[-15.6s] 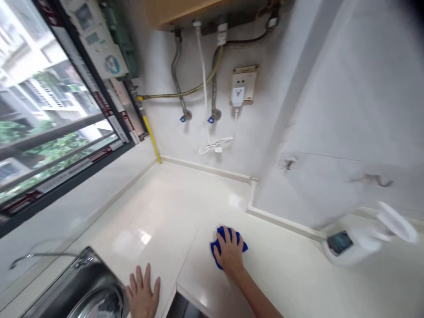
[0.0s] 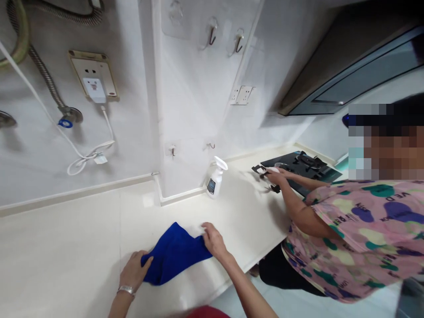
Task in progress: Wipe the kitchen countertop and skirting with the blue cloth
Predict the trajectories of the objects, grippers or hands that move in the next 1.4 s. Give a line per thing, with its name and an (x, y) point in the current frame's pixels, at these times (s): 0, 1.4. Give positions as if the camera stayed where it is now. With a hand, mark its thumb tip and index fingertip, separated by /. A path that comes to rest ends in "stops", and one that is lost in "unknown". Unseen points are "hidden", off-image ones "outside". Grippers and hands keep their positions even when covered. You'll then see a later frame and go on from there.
blue cloth: (175, 253) (152, 233)
left hand: (149, 257)/(148, 256) (114, 234)/(106, 228)
right hand: (206, 237)/(199, 227) (206, 211)/(196, 206)

